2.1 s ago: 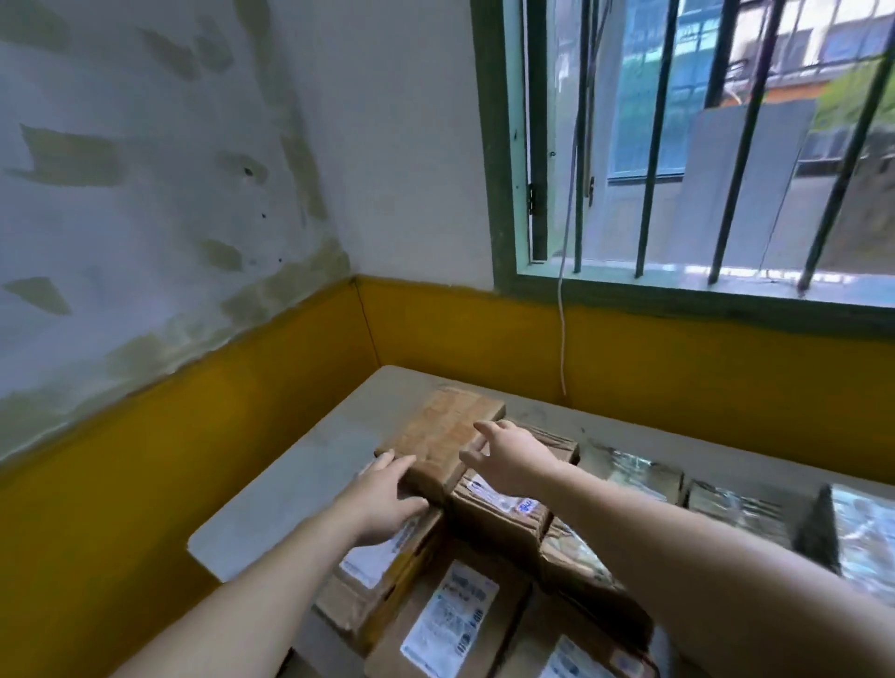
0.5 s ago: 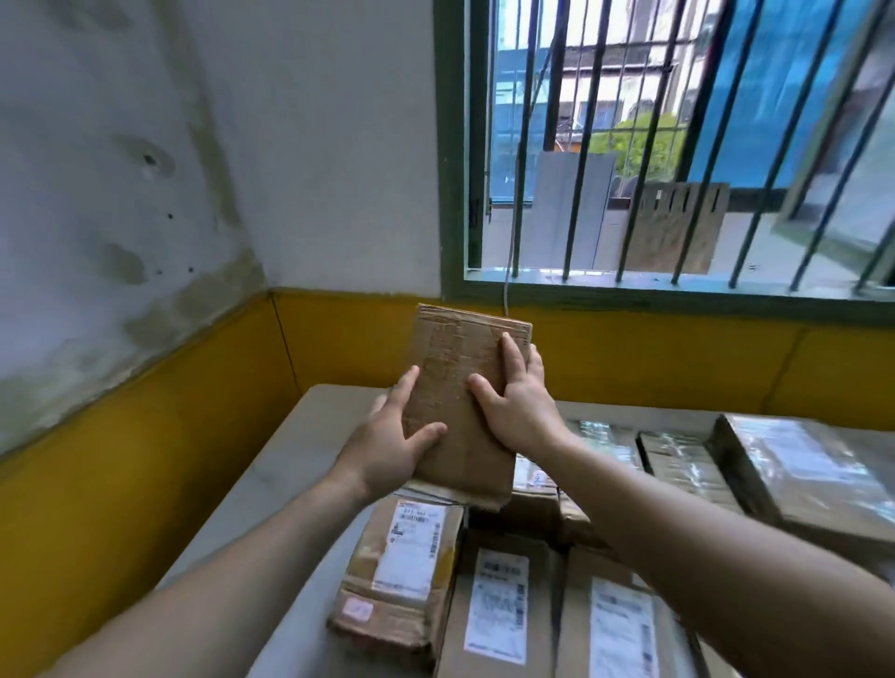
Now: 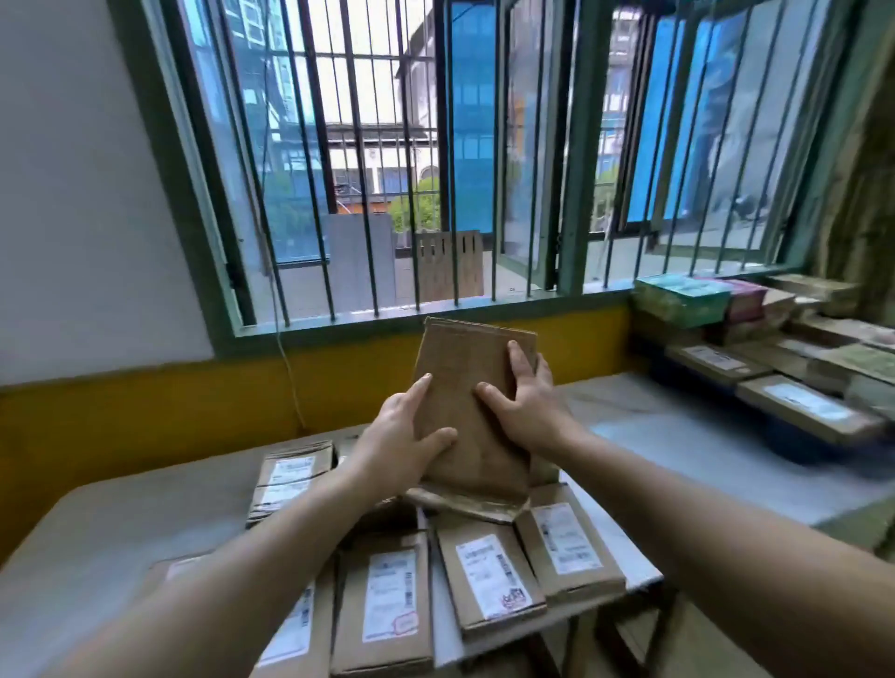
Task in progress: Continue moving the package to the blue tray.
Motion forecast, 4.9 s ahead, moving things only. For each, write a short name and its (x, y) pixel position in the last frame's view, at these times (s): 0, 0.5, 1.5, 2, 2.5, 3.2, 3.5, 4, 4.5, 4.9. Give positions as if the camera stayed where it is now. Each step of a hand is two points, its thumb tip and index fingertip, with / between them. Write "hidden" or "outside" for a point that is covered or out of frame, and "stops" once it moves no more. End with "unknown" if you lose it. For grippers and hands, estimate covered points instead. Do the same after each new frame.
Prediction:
plain brown cardboard box: (473, 412) outside outside (888, 294) (773, 324) (748, 330) stops
left hand: (456, 423)/(428, 366) outside outside outside/(864, 265) (794, 319)/(754, 304) (773, 317)/(735, 308) (764, 317)/(725, 300) (677, 418)/(623, 393) (494, 491)/(435, 477) (369, 501)/(317, 488)
right hand: (477, 378)/(514, 336) outside outside outside (777, 307)/(767, 295) (752, 312)/(737, 304) (748, 303)/(731, 290) (663, 384)/(624, 362) (486, 444)/(456, 422) (376, 462)/(367, 442)

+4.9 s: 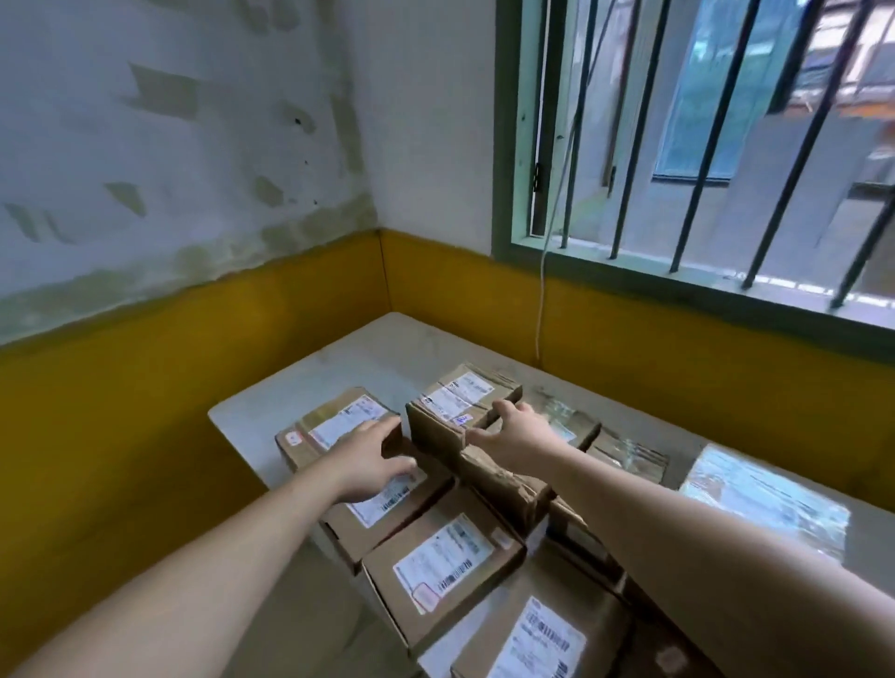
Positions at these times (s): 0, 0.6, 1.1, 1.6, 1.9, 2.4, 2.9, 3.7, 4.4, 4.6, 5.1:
creased cardboard box with white label: (461, 401) (461, 401) (464, 391) (435, 327) (446, 344) hidden hidden hidden hidden hidden hidden
left hand: (415, 456)/(397, 409) (427, 392)/(434, 370) (435, 397)/(453, 371) (413, 334)/(431, 294) (419, 354)/(450, 296) unknown
right hand: (463, 428)/(490, 403) (458, 392)/(491, 387) (466, 376)/(494, 364) (437, 320)/(485, 300) (456, 330)/(525, 304) unknown

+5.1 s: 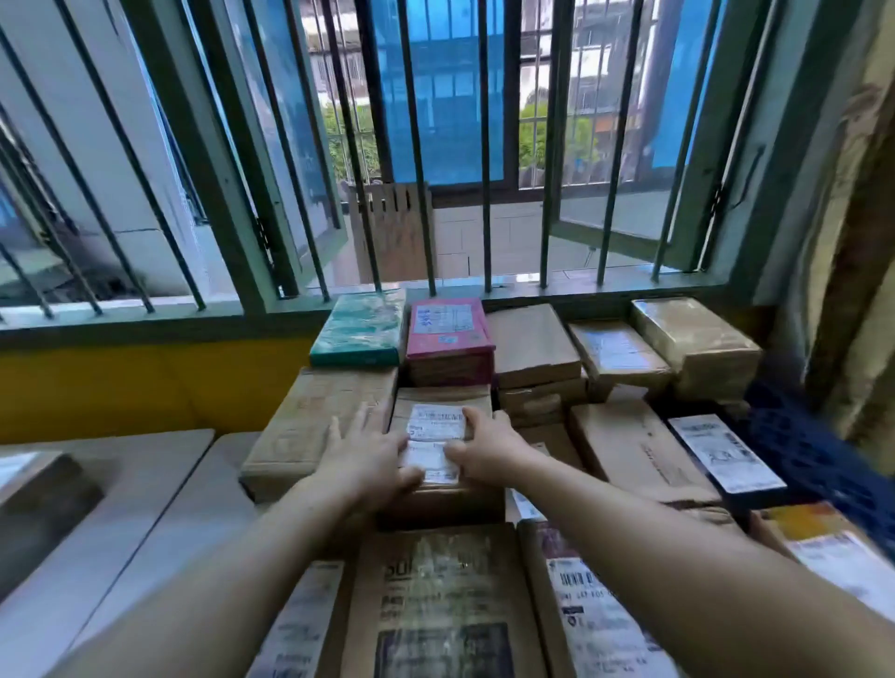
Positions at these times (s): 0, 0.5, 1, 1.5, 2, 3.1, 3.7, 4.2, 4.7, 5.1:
left hand: (425, 463)/(414, 427) (265, 491)/(259, 438) outside outside outside outside outside outside unknown
right hand: (446, 443)/(461, 408) (303, 424)/(336, 374) outside outside outside outside outside outside unknown

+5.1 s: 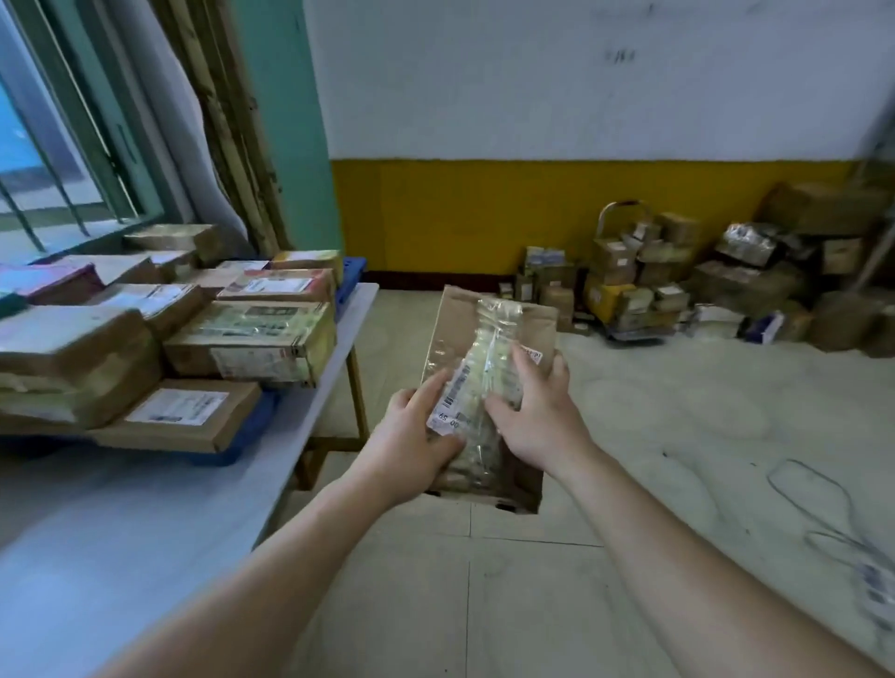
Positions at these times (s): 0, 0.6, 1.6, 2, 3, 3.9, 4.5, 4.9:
cardboard box with shiny yellowish tape: (487, 396) (535, 278) (270, 185) (191, 219) (191, 271) (203, 276) (202, 284) (211, 262)
left hand: (462, 429)/(444, 360) (520, 290)/(510, 253) (273, 206)/(242, 175) (204, 239)/(162, 216) (204, 277)/(160, 273) (219, 276)/(174, 274) (209, 277)/(175, 277) (233, 268)/(199, 264)
right hand: (486, 388)/(513, 334) (531, 269)/(553, 241) (268, 184)/(268, 159) (191, 219)/(172, 196) (194, 268)/(172, 257) (204, 275)/(182, 266) (189, 280)/(171, 275) (207, 261)/(188, 253)

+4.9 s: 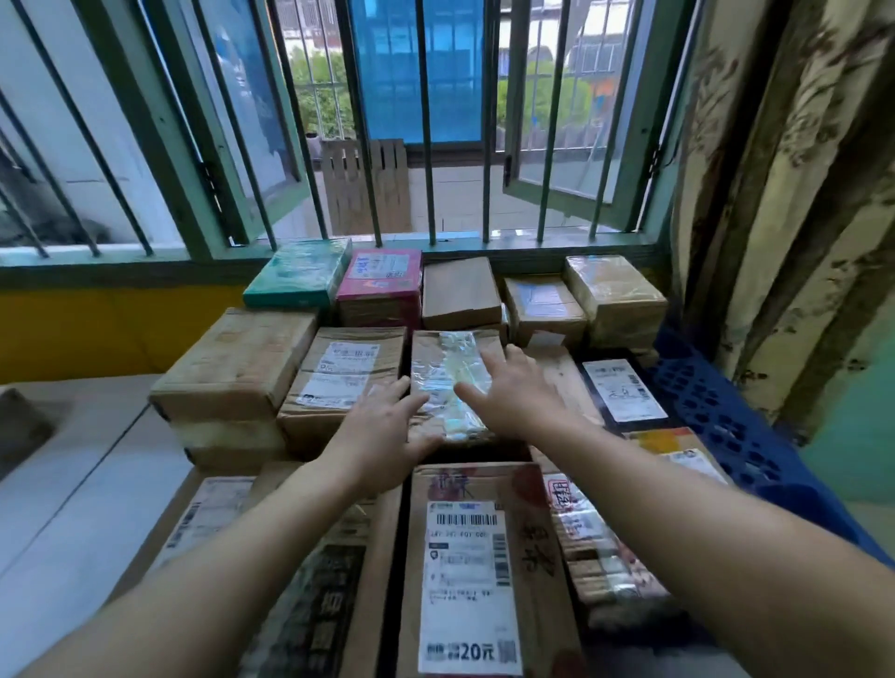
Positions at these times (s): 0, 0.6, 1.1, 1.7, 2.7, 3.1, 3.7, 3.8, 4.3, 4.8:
left hand: (444, 428)/(430, 380) (451, 534)/(413, 461) (290, 483)/(266, 413) outside outside outside outside outside outside outside
right hand: (456, 381)/(485, 343) (443, 486)/(481, 425) (302, 434)/(340, 377) outside outside outside outside outside outside outside

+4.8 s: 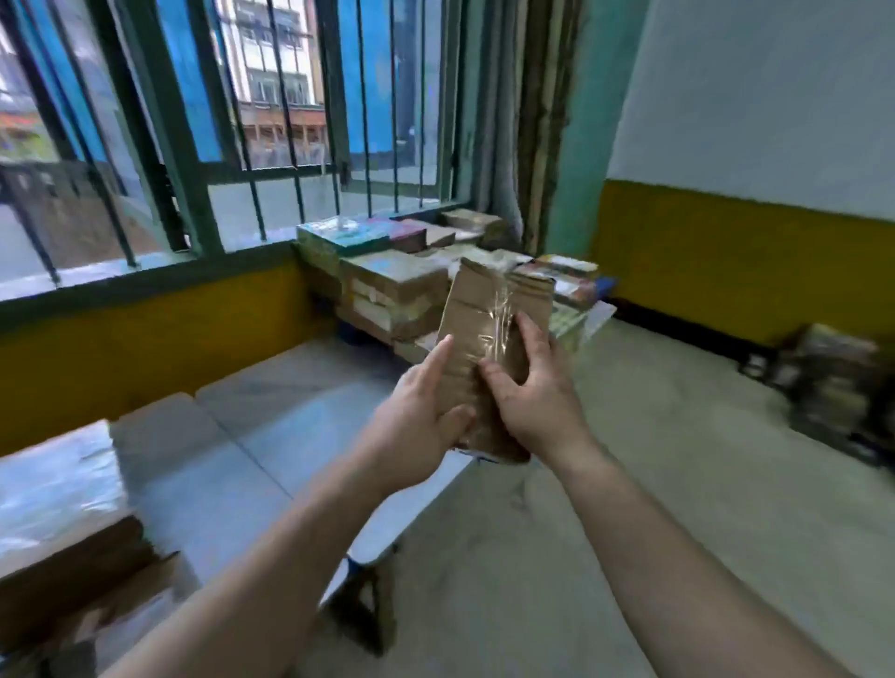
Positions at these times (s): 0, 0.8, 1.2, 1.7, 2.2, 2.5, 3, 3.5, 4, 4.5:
small ribbed taped cardboard box: (491, 356) (850, 339) (869, 296) (808, 257) (650, 211) (567, 209) (504, 241) (494, 250) stops
left hand: (470, 405)/(452, 327) (830, 357)/(828, 300) (847, 305)/(849, 263) (804, 266)/(795, 232) (653, 219)/(642, 190) (578, 218)/(562, 193) (525, 241)/(502, 228) (513, 240)/(493, 234) (517, 232)/(496, 226) (527, 309)/(489, 303)
right hand: (483, 355)/(519, 304) (853, 329)/outside (871, 282)/outside (814, 244)/(837, 228) (654, 203)/(662, 188) (575, 200)/(573, 186) (514, 229)/(501, 220) (502, 235)/(488, 230) (510, 212)/(492, 207) (512, 272)/(472, 260)

